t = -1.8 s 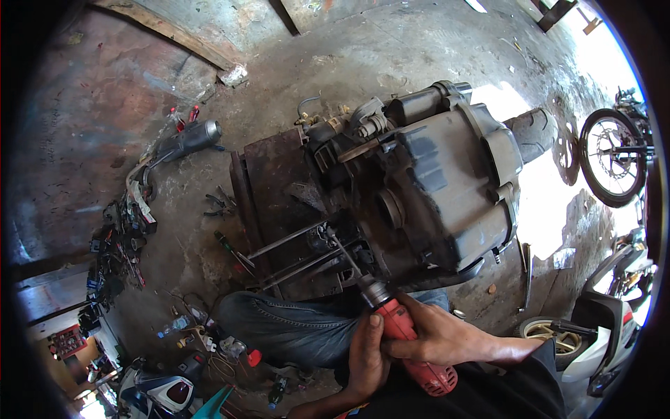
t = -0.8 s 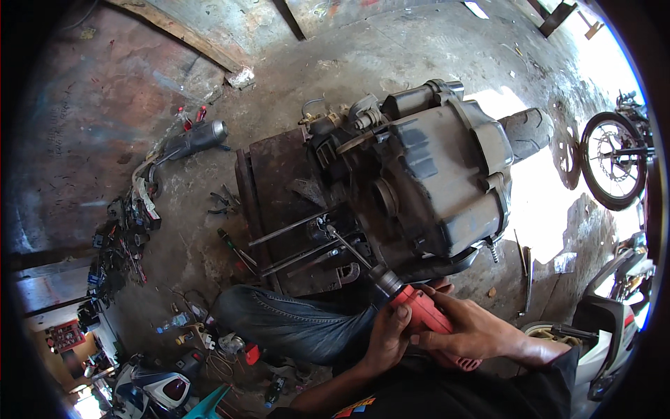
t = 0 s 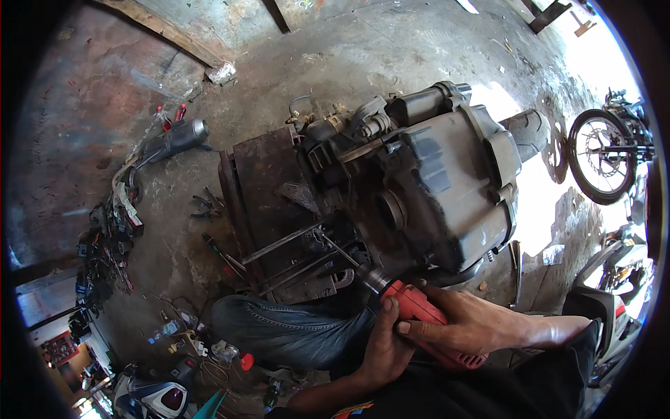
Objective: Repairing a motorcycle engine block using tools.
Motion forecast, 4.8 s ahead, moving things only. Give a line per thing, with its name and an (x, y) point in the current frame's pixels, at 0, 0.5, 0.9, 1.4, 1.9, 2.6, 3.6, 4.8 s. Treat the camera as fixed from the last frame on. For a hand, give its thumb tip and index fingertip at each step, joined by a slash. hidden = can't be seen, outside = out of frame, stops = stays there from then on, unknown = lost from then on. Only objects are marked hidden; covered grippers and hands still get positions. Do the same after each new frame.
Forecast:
right hand: (407, 328)/(420, 303) (409, 333)/(417, 299) (408, 332)/(418, 299) (409, 333)/(418, 301) (410, 333)/(414, 298) stops

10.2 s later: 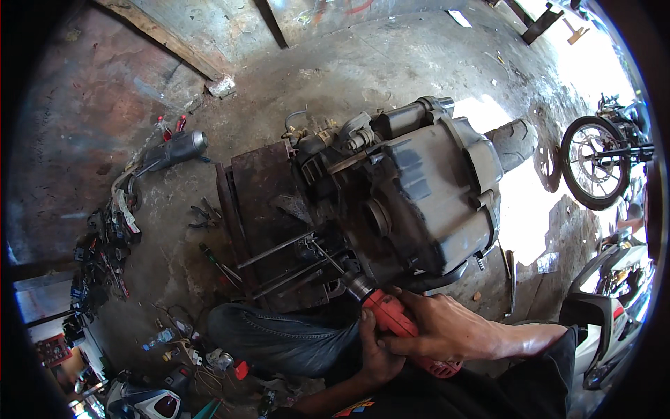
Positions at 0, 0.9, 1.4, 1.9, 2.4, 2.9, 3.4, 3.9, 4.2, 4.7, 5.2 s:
red electric drill: (389, 314) (390, 315) (388, 315) (397, 321) (410, 325) (399, 316) (391, 314) (391, 314) (392, 317) (394, 317) (402, 318)
left hand: (357, 311)/(392, 294) (356, 313)/(393, 293) (355, 312)/(391, 292) (369, 317)/(401, 299) (383, 320)/(416, 303) (368, 304)/(398, 292) (361, 299)/(395, 293) (362, 300)/(395, 294) (365, 301)/(396, 294) (369, 302)/(398, 294) (379, 305)/(405, 295)
right hand: (392, 344)/(401, 305) (392, 345)/(405, 307) (388, 344)/(401, 305) (400, 358)/(410, 303) (426, 375)/(416, 311) (408, 363)/(407, 301) (393, 364)/(403, 293) (398, 364)/(399, 292) (400, 365)/(401, 292) (404, 364)/(399, 293) (406, 365)/(405, 302)

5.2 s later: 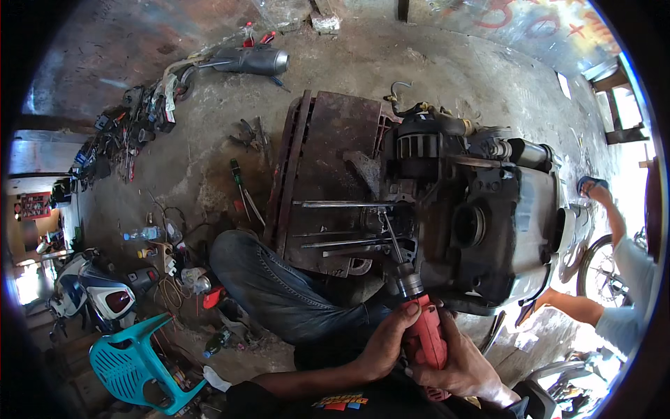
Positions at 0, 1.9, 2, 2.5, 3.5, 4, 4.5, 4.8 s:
left hand: (411, 305)/(430, 306) (408, 308)/(430, 312) (409, 307)/(430, 312) (408, 306)/(431, 309) (408, 306)/(430, 311) (412, 305)/(434, 307) (415, 305)/(443, 309) (399, 295)/(430, 302)

